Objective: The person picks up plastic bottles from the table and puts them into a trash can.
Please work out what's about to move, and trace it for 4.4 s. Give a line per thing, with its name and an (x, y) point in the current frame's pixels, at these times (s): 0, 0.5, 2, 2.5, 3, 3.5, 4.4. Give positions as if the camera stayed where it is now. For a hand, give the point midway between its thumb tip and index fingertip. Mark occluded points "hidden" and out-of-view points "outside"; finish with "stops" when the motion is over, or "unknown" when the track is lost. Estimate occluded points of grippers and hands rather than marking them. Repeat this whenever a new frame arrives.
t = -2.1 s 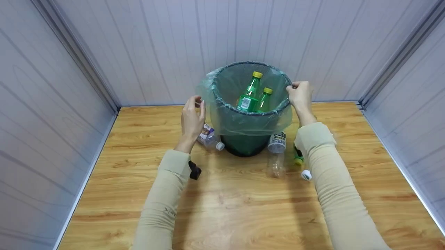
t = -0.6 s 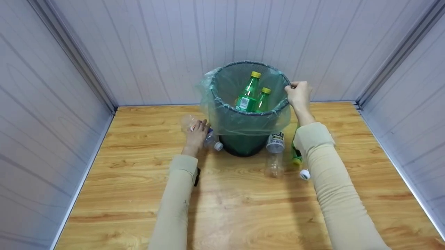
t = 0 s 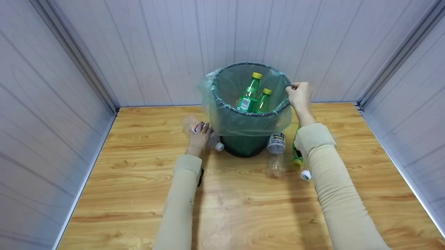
clear bottle with white and blue label: (202, 133) (201, 133) (211, 144) (210, 144) (204, 138) (199, 131) (214, 85)
left hand: (206, 131) (206, 133) (208, 143) (205, 143) (200, 138) (193, 130) (205, 83)

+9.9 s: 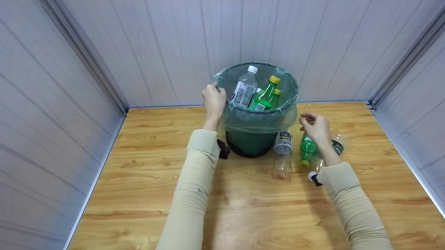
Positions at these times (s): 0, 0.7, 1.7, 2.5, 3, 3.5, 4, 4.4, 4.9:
large clear oolong tea bottle: (282, 154) (282, 154) (283, 153) (288, 149) (302, 138) (319, 122) (331, 100) (332, 75) (312, 54)
right hand: (298, 116) (289, 134) (281, 146) (289, 141) (306, 132) (324, 118) (335, 98) (333, 77) (312, 57)

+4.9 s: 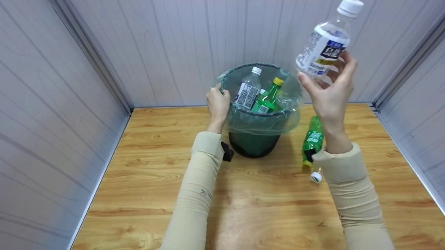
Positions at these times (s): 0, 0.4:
large clear oolong tea bottle: (316, 60) (296, 66)
right hand: (316, 61) (298, 66)

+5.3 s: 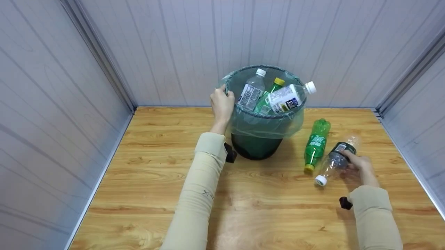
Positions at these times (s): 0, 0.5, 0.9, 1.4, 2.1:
clear bottle with dark green label: (338, 158) (345, 138) (347, 125) (341, 103) (318, 62)
right hand: (342, 155) (352, 134) (353, 119) (348, 97) (323, 59)

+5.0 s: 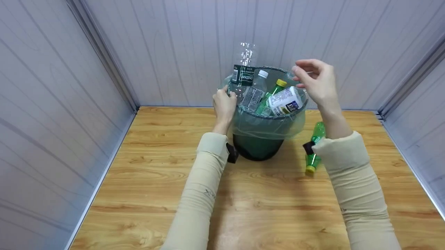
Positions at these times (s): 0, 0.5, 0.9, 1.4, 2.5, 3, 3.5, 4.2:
green soda bottle with yellow cap: (316, 144) (316, 144) (316, 144) (316, 144) (317, 146) (319, 146) (320, 146) (333, 128)
right hand: (292, 65) (332, 79) (339, 94) (333, 113) (318, 138) unknown

